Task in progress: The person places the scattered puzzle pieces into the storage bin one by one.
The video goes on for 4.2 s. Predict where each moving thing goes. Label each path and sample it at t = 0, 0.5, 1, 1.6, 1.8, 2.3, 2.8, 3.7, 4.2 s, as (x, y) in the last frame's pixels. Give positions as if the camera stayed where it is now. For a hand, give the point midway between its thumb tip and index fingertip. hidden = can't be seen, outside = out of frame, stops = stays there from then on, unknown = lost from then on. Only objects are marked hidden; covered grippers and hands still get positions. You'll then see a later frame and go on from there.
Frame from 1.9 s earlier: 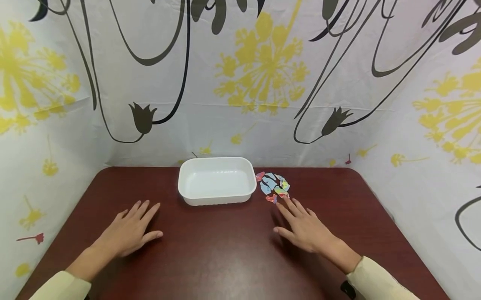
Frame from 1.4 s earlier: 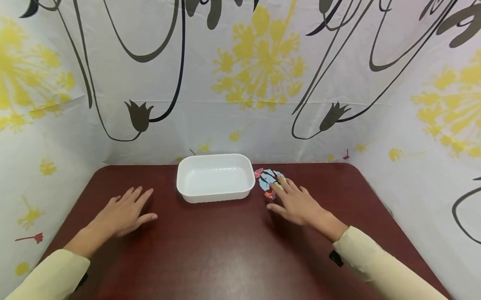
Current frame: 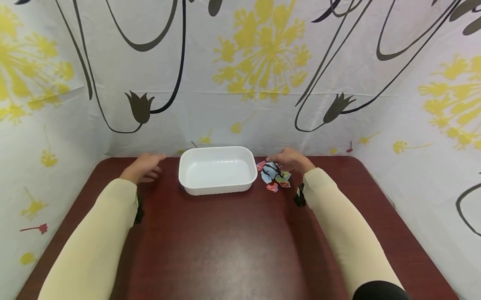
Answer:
light blue puzzle piece: (270, 171) (270, 171) (270, 171) (269, 170) (270, 171) (272, 170) (272, 167) (261, 158) (251, 157)
left hand: (166, 158) (180, 163) (184, 166) stops
right hand: (276, 162) (275, 167) (276, 172) (275, 171) (275, 170) (275, 166) (275, 163) (266, 154) (257, 153)

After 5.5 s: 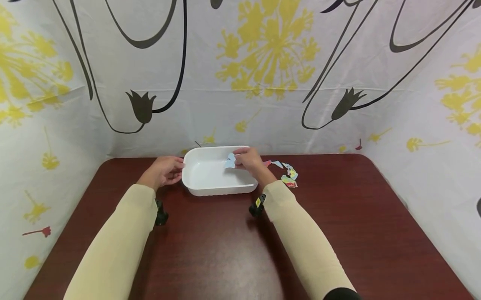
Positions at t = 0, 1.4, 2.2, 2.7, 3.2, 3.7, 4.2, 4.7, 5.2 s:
light blue puzzle piece: (231, 161) (205, 169) (199, 170) stops
right hand: (238, 158) (212, 167) (210, 168) (212, 164) (220, 158) (229, 157) (244, 155) (259, 154) (275, 155)

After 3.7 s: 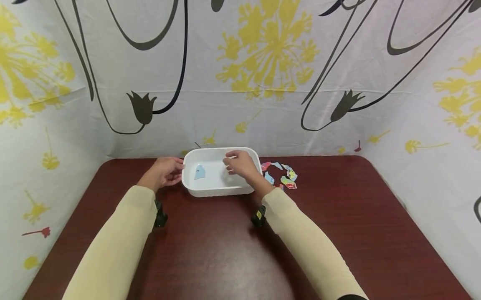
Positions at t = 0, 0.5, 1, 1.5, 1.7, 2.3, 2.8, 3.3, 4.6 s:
right hand: (229, 158) (244, 156) (259, 155) (274, 156) (282, 160) (296, 173) (294, 179) stops

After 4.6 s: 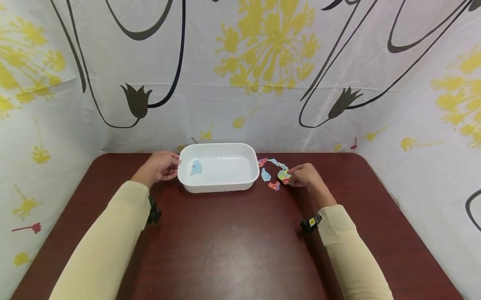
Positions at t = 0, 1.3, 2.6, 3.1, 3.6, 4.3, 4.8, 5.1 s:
green and red puzzle piece: (284, 177) (267, 154) (230, 155) (219, 161) (212, 165) (208, 166) stops
right hand: (292, 176) (275, 155) (238, 155) (227, 161) (220, 164) (216, 166) (220, 166) (224, 162)

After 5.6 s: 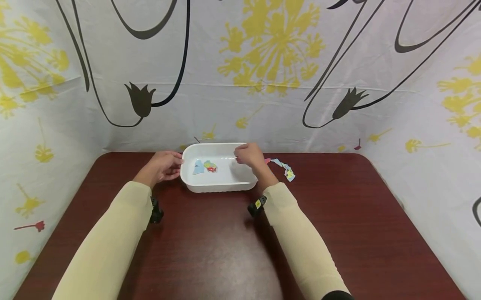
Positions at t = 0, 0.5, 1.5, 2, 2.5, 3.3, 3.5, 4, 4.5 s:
blue and yellow puzzle piece: (289, 173) (289, 173) (289, 173) (287, 170) (288, 169) (286, 169) (280, 161) (263, 152) (243, 155)
right hand: (239, 152) (258, 147) (291, 167) (292, 175) (293, 175) (294, 169) (290, 162) (273, 152) (252, 155)

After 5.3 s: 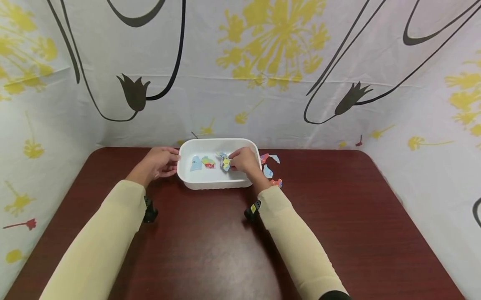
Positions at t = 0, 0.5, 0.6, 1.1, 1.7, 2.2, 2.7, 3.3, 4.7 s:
right hand: (234, 162) (231, 163) (230, 163) (230, 164) (234, 159) (251, 147) (274, 155) (285, 171) (284, 179)

